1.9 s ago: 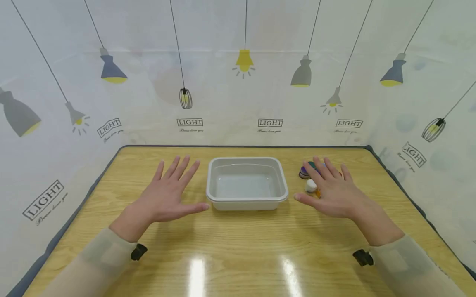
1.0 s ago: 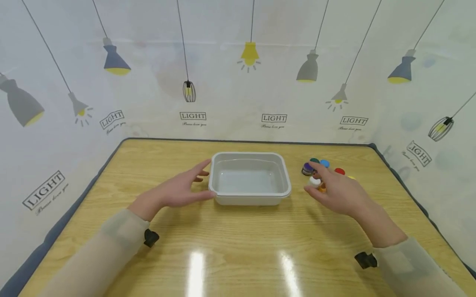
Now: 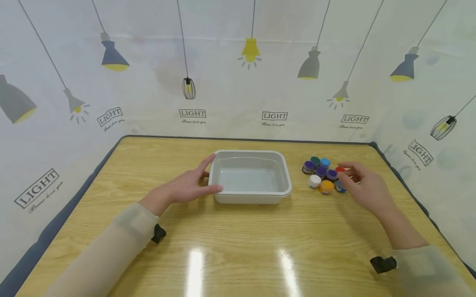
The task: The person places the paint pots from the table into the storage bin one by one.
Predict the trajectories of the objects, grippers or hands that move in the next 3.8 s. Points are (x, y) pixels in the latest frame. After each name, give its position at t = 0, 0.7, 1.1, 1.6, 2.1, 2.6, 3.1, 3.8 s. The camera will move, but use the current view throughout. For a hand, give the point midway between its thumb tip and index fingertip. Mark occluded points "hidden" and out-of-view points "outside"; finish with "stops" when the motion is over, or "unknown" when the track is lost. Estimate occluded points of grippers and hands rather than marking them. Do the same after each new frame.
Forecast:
yellow-lidded paint pot: (352, 178) (352, 178) (351, 180) (353, 181) (353, 170) (321, 167) (288, 164) (252, 160)
right hand: (332, 169) (348, 176) (346, 176) (347, 177) (345, 168) (317, 165) (286, 163) (252, 160)

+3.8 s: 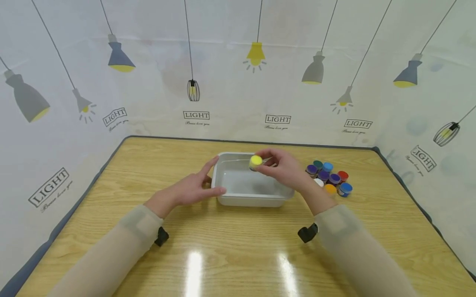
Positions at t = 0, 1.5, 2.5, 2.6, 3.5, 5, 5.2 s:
yellow-lidded paint pot: (256, 163) (230, 174) stops
right hand: (255, 163) (231, 172) (229, 171) (229, 171) (236, 165) (328, 181) (334, 182)

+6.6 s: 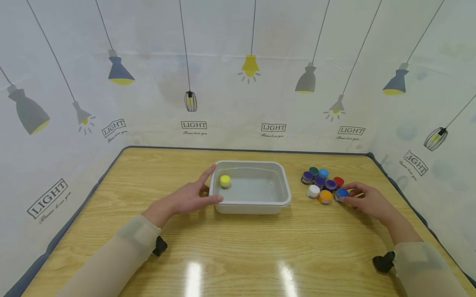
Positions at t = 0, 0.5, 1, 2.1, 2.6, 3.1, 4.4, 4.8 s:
blue-lidded paint pot: (341, 195) (341, 188) (319, 179) (251, 173) (230, 181) (227, 188) stops
right hand: (335, 191) (334, 186) (314, 178) (249, 173) (230, 180) (228, 186) (226, 185) (232, 177)

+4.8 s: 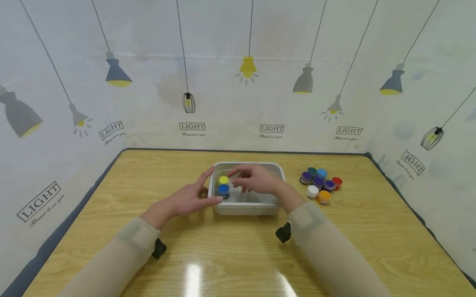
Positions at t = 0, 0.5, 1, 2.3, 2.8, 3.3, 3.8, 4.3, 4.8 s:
orange-lidded paint pot: (324, 197) (324, 197) (324, 197) (324, 197) (320, 191) (295, 182) (265, 180) (236, 185) (224, 193)
right hand: (231, 178) (264, 175) (305, 183) (319, 194) (317, 189) (293, 183) (265, 179) (236, 184) (226, 192)

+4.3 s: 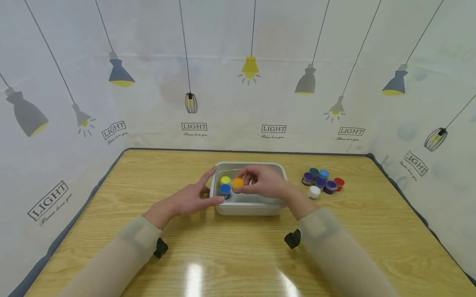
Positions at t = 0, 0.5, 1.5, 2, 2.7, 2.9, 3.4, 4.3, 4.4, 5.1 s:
orange-lidded paint pot: (238, 185) (227, 193) (226, 198) stops
right hand: (238, 184) (228, 193) (228, 195) (230, 190) (268, 177) (286, 178) (308, 186) (309, 190) (309, 191) (308, 183)

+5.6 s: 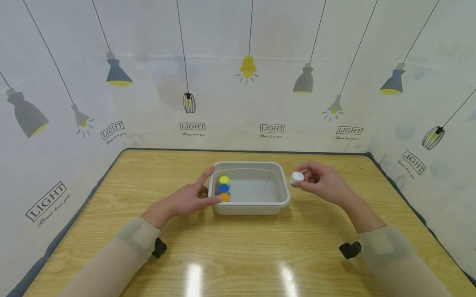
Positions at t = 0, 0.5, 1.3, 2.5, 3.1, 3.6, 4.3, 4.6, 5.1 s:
white-lidded paint pot: (297, 178) (272, 176) (242, 177) (235, 182) stops
right hand: (293, 177) (270, 175) (240, 177) (237, 182) (237, 180) (236, 180) (248, 173) (263, 171) (303, 171)

